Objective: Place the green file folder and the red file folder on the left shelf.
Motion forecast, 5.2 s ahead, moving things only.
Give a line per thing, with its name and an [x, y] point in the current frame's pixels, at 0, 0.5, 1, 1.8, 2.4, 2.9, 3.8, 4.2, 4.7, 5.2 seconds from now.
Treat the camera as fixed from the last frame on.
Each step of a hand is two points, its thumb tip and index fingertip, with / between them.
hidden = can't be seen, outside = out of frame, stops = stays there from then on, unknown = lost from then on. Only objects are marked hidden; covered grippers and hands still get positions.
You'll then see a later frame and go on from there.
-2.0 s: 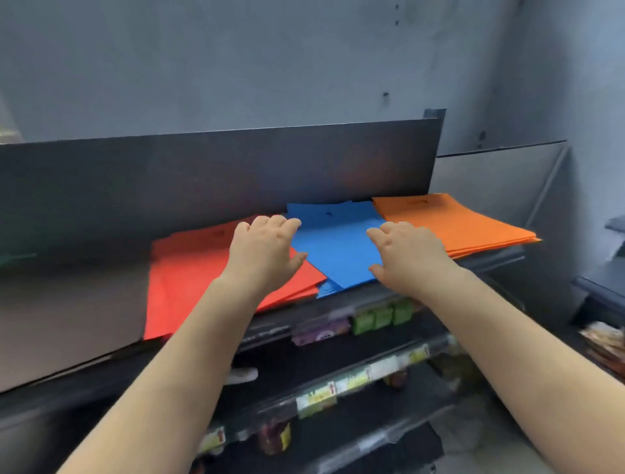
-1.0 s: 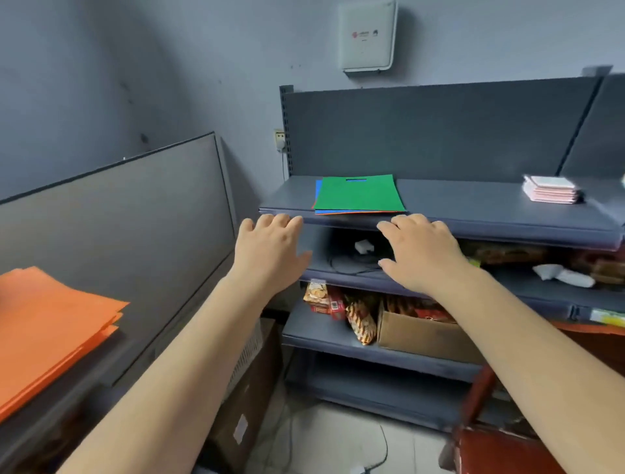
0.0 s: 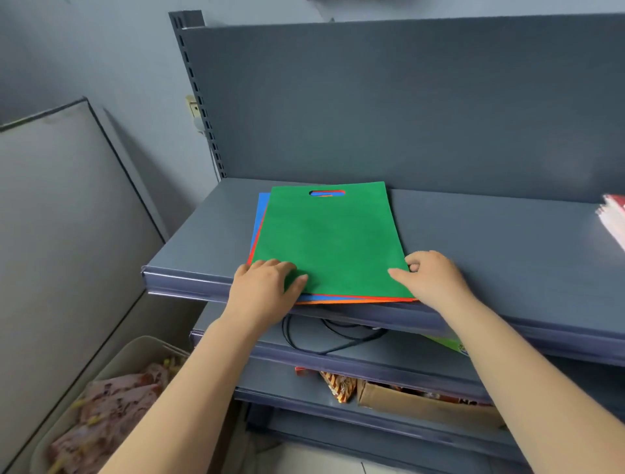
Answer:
green flat bag folder: [329, 241] [374, 225] [371, 213] [148, 221] outside hidden hidden hidden hidden hidden
red flat bag folder: [337, 297] [337, 297] [279, 241] outside hidden hidden hidden hidden hidden hidden
left hand: [303, 273]/[292, 269] [276, 266]/[255, 264] [252, 260]/[247, 260] outside unknown
right hand: [391, 268]/[408, 270] [453, 252]/[451, 246] [445, 246]/[447, 241] [252, 283]/[244, 271] outside unknown

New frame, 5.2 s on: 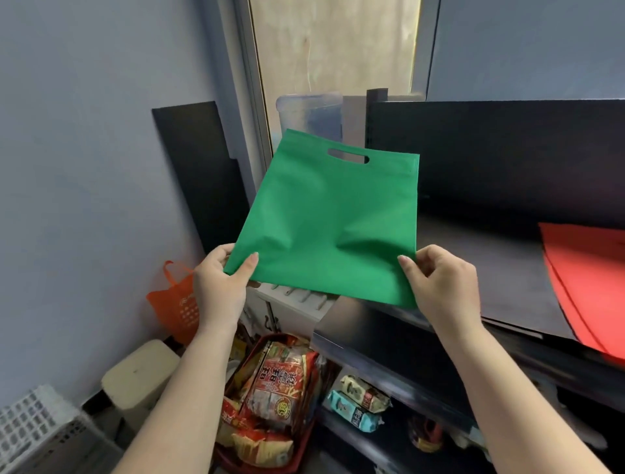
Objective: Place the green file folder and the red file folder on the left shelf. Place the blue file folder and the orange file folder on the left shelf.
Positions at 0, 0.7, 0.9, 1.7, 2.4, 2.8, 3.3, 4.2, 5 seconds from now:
left hand: [253, 251]/[248, 246] [285, 228]/[274, 214] [307, 207]/[301, 197] [590, 238]/[604, 199] unknown
right hand: [400, 255]/[410, 266] [379, 239]/[395, 243] [386, 222]/[404, 221] outside unknown

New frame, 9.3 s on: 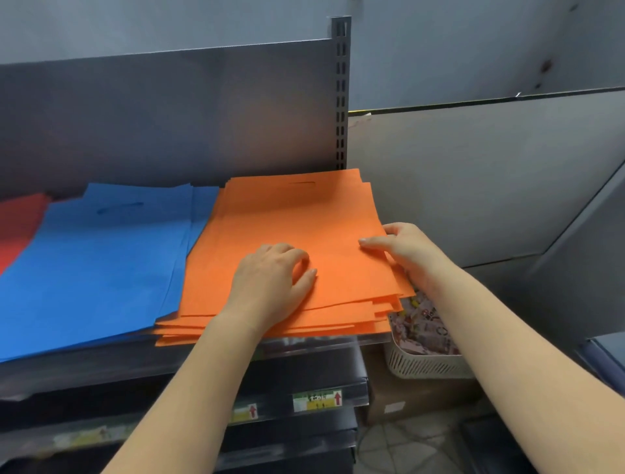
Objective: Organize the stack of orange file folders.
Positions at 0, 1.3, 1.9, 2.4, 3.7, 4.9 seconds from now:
stack of orange bag folders: [293, 254] [333, 254] [328, 248] [285, 101] [238, 100] [244, 53]
left hand: [315, 263]/[308, 250] [266, 227]/[252, 221] [264, 242]/[245, 234] [238, 131]/[219, 102] [209, 89]/[176, 62] [180, 33]/[167, 23]
right hand: [355, 242]/[363, 236] [396, 233]/[412, 224] [389, 240]/[385, 221] [377, 143]/[385, 101] [331, 111]/[350, 70] [331, 30]/outside

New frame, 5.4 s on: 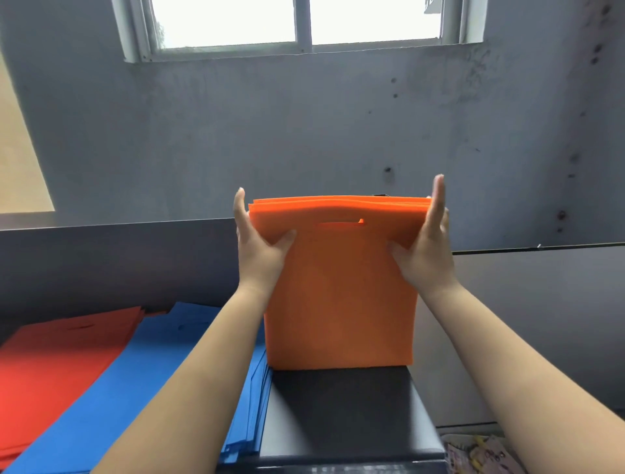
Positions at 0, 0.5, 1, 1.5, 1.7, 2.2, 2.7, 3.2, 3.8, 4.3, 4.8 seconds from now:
stack of orange bag folders: [341, 281] [342, 285] [345, 269] [344, 272] [342, 296] [341, 280] [341, 293] [340, 288] [351, 325] [362, 376] [359, 374]
left hand: [292, 230]/[242, 188] [298, 229]/[280, 199] [303, 196]/[274, 178] [295, 207]/[262, 179] [295, 251]/[277, 234] [288, 242]/[274, 229] [285, 248]/[252, 215] [283, 257]/[254, 229] [286, 264]/[283, 244] [304, 316]/[302, 313] [340, 354]/[331, 331]
right hand: [396, 243]/[436, 179] [395, 241]/[404, 204] [382, 210]/[413, 174] [390, 221]/[429, 174] [388, 260]/[409, 229] [389, 246]/[405, 215] [396, 265]/[427, 215] [398, 277]/[425, 227] [397, 271]/[398, 240] [399, 326]/[403, 312] [349, 361]/[350, 333]

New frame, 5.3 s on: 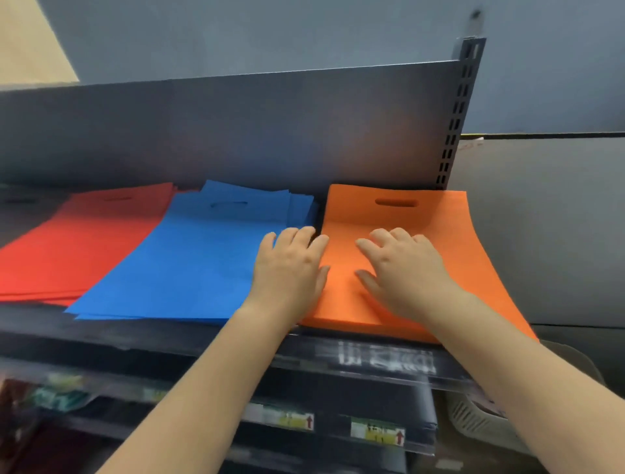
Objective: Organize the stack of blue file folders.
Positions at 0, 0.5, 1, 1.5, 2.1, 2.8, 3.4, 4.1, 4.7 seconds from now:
stack of blue bag folders: [210, 256] [210, 256] [196, 250] [204, 248] [218, 248] [209, 234] [235, 240] [234, 162] [219, 127]
left hand: [329, 259]/[324, 228] [182, 318]/[191, 298] [204, 300]/[219, 282] [202, 266]/[201, 255] [201, 252]/[196, 242] [209, 272]/[203, 250] [213, 290]/[221, 269] [157, 166]/[149, 140] [121, 59]/[114, 36]
right hand: [349, 264]/[354, 238] [235, 282]/[243, 265] [225, 308]/[238, 286] [235, 257]/[249, 234] [271, 321]/[277, 286] [255, 256]/[274, 244] [291, 259]/[301, 252] [271, 209]/[276, 162] [230, 64]/[260, 32]

